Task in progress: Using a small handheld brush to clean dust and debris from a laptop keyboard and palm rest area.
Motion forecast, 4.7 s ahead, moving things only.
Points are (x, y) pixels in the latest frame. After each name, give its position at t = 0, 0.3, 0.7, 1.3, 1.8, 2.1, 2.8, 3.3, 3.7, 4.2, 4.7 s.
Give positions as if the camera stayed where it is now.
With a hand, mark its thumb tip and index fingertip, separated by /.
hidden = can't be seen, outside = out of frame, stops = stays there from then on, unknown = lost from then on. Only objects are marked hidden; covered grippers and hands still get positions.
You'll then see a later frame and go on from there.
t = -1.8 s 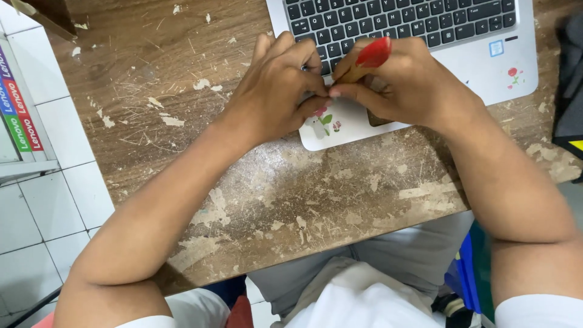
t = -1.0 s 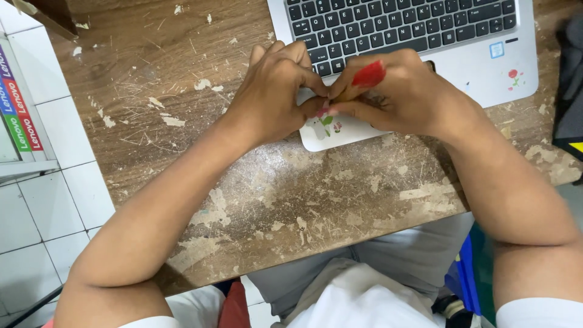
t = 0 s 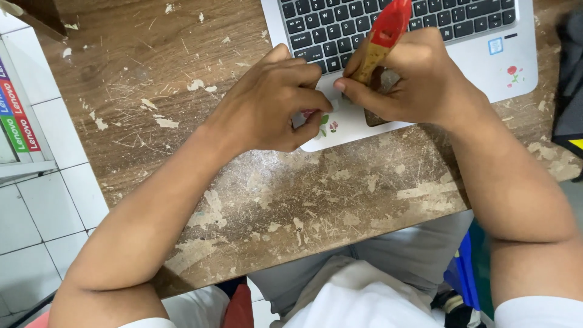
small brush with red-tipped wooden handle: (372, 56) (355, 64) (358, 73) (358, 61) (353, 63) (365, 71) (362, 74) (361, 77) (362, 76) (363, 72) (363, 61)
left hand: (325, 113)/(331, 113) (323, 113)/(313, 122) (318, 116)/(300, 125) (319, 118)/(307, 129) (324, 124)/(302, 134) (327, 126)/(311, 129) (329, 129)/(321, 122) (331, 134)/(312, 130) (334, 142)/(322, 119) (333, 140)/(326, 117) (337, 129)/(323, 119)
right hand: (336, 88)/(350, 79) (328, 103)/(331, 89) (331, 111)/(336, 96) (327, 104)/(331, 89) (329, 89)/(340, 80) (334, 89)/(350, 87) (334, 87)/(346, 87) (331, 103)/(339, 97) (332, 91)/(347, 94) (335, 79)/(360, 86) (334, 82)/(351, 80)

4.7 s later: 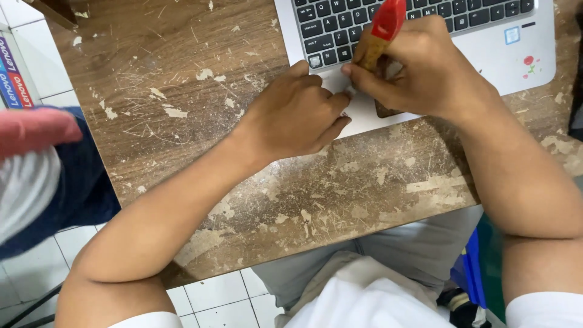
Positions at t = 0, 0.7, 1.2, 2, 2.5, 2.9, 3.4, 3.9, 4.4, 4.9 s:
small brush with red-tipped wooden handle: (374, 49) (384, 49) (363, 69) (371, 35) (375, 36) (392, 58) (374, 65) (391, 64) (389, 64) (392, 70)
left hand: (346, 120)/(331, 110) (331, 99)/(342, 97) (343, 101)/(326, 107) (339, 101)/(345, 91) (347, 100)/(343, 88) (340, 100)/(340, 101) (339, 104)/(342, 100) (342, 105)/(338, 102) (342, 105)/(337, 101) (346, 107)/(335, 108)
right hand: (344, 71)/(361, 68) (351, 68)/(373, 70) (344, 89)/(375, 89) (336, 70)/(354, 68) (344, 45)/(359, 51) (350, 86)/(356, 76) (340, 83)/(346, 72) (347, 80)/(354, 79) (347, 79)/(356, 76) (346, 88)/(350, 79)

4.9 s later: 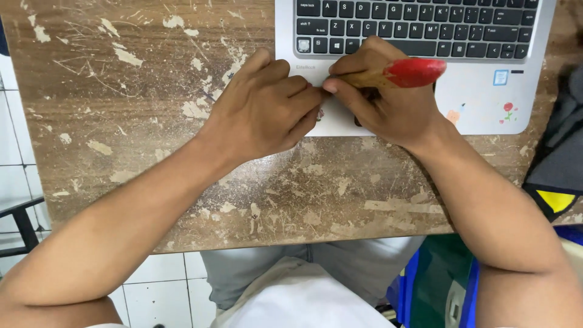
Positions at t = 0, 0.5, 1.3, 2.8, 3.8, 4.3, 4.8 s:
small brush with red-tipped wooden handle: (378, 78) (372, 81) (381, 84) (385, 78) (380, 83) (390, 68) (380, 72)
left hand: (323, 105)/(311, 103) (321, 105)/(315, 102) (319, 106)/(317, 100) (320, 105)/(322, 94) (321, 104)/(309, 108) (319, 105)/(334, 90) (320, 105)/(328, 93)
right hand: (327, 85)/(334, 76) (326, 84)/(335, 76) (333, 81)/(347, 77) (335, 83)/(341, 74) (327, 86)/(335, 74) (341, 64)/(350, 68) (332, 78)/(344, 76)

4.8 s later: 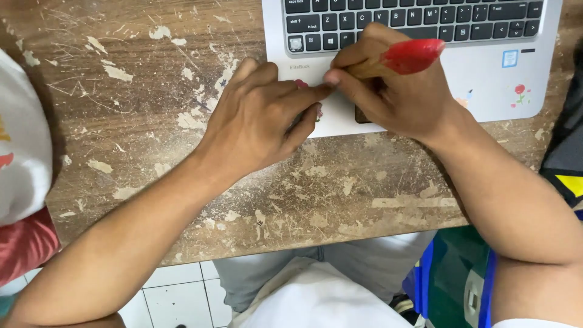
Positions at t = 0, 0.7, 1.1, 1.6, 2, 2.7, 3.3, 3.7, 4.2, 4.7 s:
small brush with red-tipped wooden handle: (378, 67) (393, 58) (404, 47) (374, 68) (373, 64) (391, 26) (357, 24) outside stops
small black keycap: (328, 82) (331, 77) (331, 79) (322, 80) (326, 82) (325, 91) (308, 71) (310, 80) (308, 88) (311, 70)
left hand: (319, 105)/(325, 92) (318, 104)/(330, 84) (320, 103)/(333, 86) (318, 102)/(310, 97) (319, 101)/(310, 95) (323, 107)/(315, 92) (300, 68)/(300, 81) (305, 68)/(299, 85) (305, 81)/(298, 90) (299, 87)/(286, 42)
right hand: (328, 76)/(341, 73) (334, 63)/(347, 58) (348, 43)/(358, 49) (325, 81)/(335, 75) (330, 76)/(344, 74) (350, 48)/(375, 77) (364, 49)/outside (309, 91)/(319, 75) (302, 94)/(313, 89) (300, 91)/(316, 63)

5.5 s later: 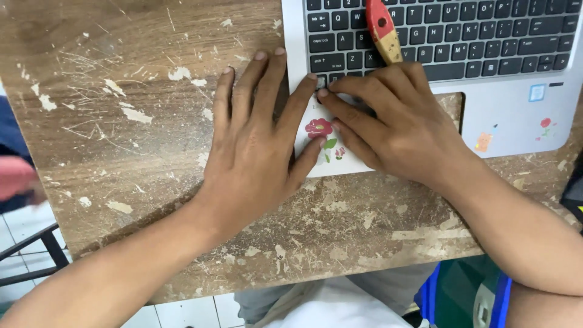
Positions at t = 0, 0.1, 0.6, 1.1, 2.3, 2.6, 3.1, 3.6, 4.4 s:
small brush with red-tipped wooden handle: (389, 47) (389, 47) (389, 47) (389, 47) (370, 70) (412, 79) (384, 80) (366, 100) (365, 91)
small black keycap: (322, 94) (320, 95) (317, 98) (314, 90) (311, 96) (305, 93) stops
left hand: (325, 132)/(310, 80) (324, 133)/(311, 81) (324, 131)/(311, 79) (324, 129)/(306, 76) (314, 110)/(308, 87) (310, 109)/(295, 89) (310, 110)/(293, 91) (308, 109)/(293, 88) (307, 107)/(294, 85)
right hand: (330, 119)/(326, 99) (327, 119)/(322, 98) (327, 104)/(325, 108) (320, 96)/(320, 87) (378, 89)/(376, 75) (354, 70)/(357, 67) (329, 70)/(335, 71) (322, 88)/(328, 83) (329, 78)/(335, 75)

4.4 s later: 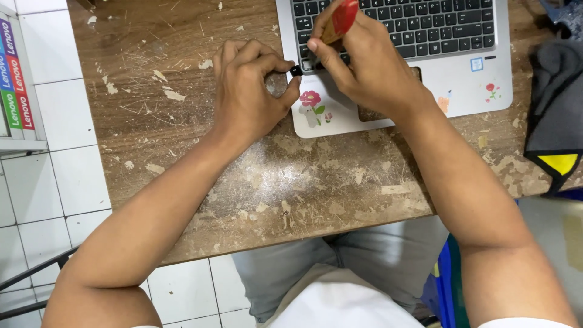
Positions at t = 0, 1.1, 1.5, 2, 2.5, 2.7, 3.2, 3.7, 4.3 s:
small brush with red-tipped wooden handle: (330, 35) (352, 103) (340, 90) (325, 97) (328, 99) (332, 88) (357, 57) (339, 60) (339, 60)
small black keycap: (296, 71) (288, 53) (292, 53) (291, 56) (290, 56) (294, 59) (313, 94) (312, 97) (301, 116)
silver laptop keyboard and palm rest panel: (395, 37) (385, 55) (385, 74) stops
left hand: (300, 84)/(289, 67) (292, 61)/(283, 49) (295, 61)/(285, 50) (294, 64)/(286, 55) (295, 64)/(285, 54) (298, 68)/(291, 55) (314, 106)/(313, 90) (312, 109)/(310, 92) (299, 128)/(301, 103)
right hand: (310, 42)/(314, 43) (349, 130)/(355, 131) (315, 108)/(318, 97) (302, 114)/(306, 104) (306, 118)/(312, 122) (312, 105)/(313, 99) (358, 68)/(361, 29) (314, 104)/(313, 96) (304, 122)/(302, 113)

